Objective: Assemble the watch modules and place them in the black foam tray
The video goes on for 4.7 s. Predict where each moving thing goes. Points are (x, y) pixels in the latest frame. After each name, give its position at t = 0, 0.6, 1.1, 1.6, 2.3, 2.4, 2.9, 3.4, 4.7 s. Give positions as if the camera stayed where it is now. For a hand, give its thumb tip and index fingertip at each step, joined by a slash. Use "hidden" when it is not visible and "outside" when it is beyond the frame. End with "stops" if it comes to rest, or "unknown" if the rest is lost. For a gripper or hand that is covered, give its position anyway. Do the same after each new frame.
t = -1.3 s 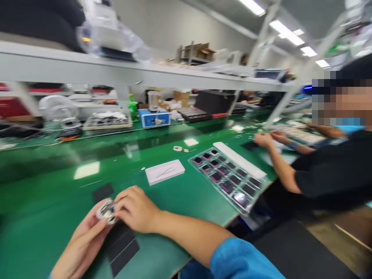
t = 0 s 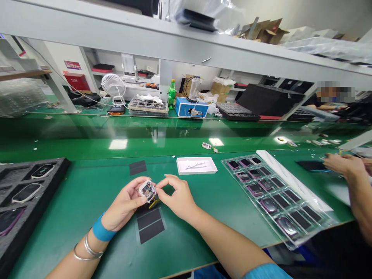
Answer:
white watch module with yellow-edged battery: (147, 191) (147, 189) (145, 187) (151, 196) (118, 183) (118, 185) (116, 190) (131, 193) (142, 194)
left hand: (148, 197)/(149, 180) (146, 194)/(148, 178) (139, 189)/(144, 176) (150, 194)/(155, 182) (128, 178)/(129, 173) (128, 179)/(130, 174) (131, 180)/(131, 177) (144, 185)/(144, 180) (147, 193)/(151, 183)
right hand: (157, 188)/(156, 192) (150, 194)/(155, 191) (147, 205)/(152, 178) (158, 185)/(152, 179) (141, 196)/(138, 198) (137, 199)/(135, 200) (137, 198)/(135, 202) (147, 190)/(150, 192) (150, 183)/(148, 182)

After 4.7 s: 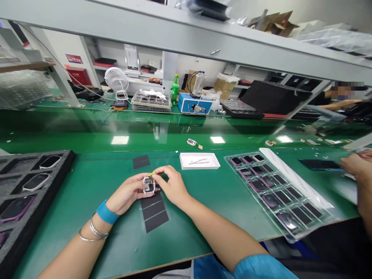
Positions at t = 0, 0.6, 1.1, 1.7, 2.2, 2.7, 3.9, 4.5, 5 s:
white watch module with yellow-edged battery: (149, 184) (147, 186) (148, 179) (4, 234) outside outside stops
white watch module with yellow-edged battery: (191, 142) (191, 142) (191, 142) (191, 142) (181, 143) (154, 151) (152, 178) (152, 175) (153, 180)
left hand: (152, 185)/(156, 176) (151, 183)/(155, 175) (151, 180)/(153, 169) outside/(13, 204) outside (66, 204)/(69, 181) (157, 187)/(156, 168) (154, 179)/(153, 164) (156, 186)/(155, 170)
right hand: (154, 176)/(153, 175) (151, 181)/(146, 184) (150, 185)/(150, 168) (164, 155)/(165, 145) (180, 144)/(181, 142) (157, 158)/(157, 148) (157, 181)/(157, 181) (194, 155)/(190, 158) (162, 177)/(159, 178)

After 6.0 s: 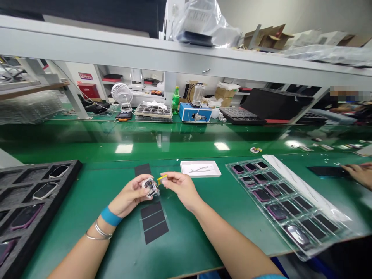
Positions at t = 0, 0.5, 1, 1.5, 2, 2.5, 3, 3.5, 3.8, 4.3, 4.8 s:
white watch module with yellow-edged battery: (150, 187) (155, 195) (147, 199) (148, 197) (146, 195) (147, 195) (148, 198) (148, 196) (149, 195) (151, 194) (150, 188)
left hand: (151, 189)/(153, 177) (158, 192)/(162, 185) (153, 192)/(156, 189) (151, 191)/(155, 187) (147, 191)/(153, 185) (153, 189)/(155, 185) (156, 189)/(159, 187) (155, 189)/(157, 186) (155, 190)/(158, 186) (159, 195)/(159, 188) (152, 185)/(155, 179)
right hand: (162, 182)/(161, 175) (159, 185)/(154, 181) (162, 202)/(159, 203) (161, 201)/(160, 204) (159, 196)/(162, 200) (156, 193)/(160, 194) (154, 196)/(157, 194) (153, 196)/(154, 199) (156, 188)/(158, 180) (158, 184)/(156, 185) (154, 191)/(149, 193)

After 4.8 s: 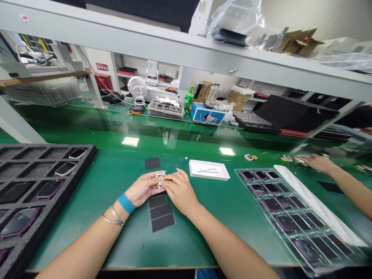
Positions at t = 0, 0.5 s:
right hand: (165, 184)/(159, 185) (164, 184)/(167, 167)

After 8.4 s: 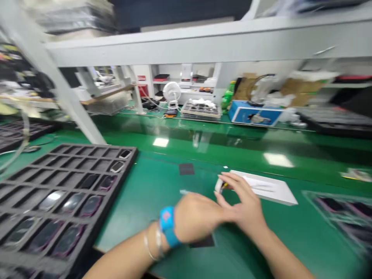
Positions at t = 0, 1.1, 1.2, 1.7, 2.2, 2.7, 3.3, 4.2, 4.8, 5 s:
white watch module with yellow-edged battery: (220, 185) (205, 187) (205, 189) (206, 191) (207, 191) (206, 189) (213, 195) (209, 192) (203, 186) (207, 192)
right hand: (221, 193)/(219, 178) (217, 196)/(212, 193) (214, 198)/(211, 194) (213, 197)/(210, 196) (211, 198)/(212, 198) (234, 183)/(230, 180) (218, 191)/(214, 193) (216, 194)/(211, 196) (222, 197)/(214, 190) (223, 202)/(214, 194)

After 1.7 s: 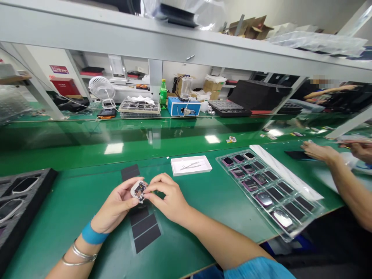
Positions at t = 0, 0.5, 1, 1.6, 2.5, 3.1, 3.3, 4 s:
white watch module with yellow-edged battery: (138, 191) (141, 190) (141, 188) (146, 192) (144, 190) (136, 187) (140, 192) (130, 194)
left hand: (139, 197)/(141, 178) (141, 194)/(143, 177) (141, 190)/(143, 176) (150, 198)/(146, 182) (147, 198)/(145, 179) (135, 187)/(138, 174) (141, 191)/(145, 180) (139, 189)/(140, 184)
right hand: (146, 194)/(143, 194) (145, 196)/(146, 195) (166, 172)/(162, 170) (151, 186)/(148, 189) (151, 189)/(147, 193) (151, 191)/(148, 186) (151, 195)/(146, 190) (148, 197)/(146, 198)

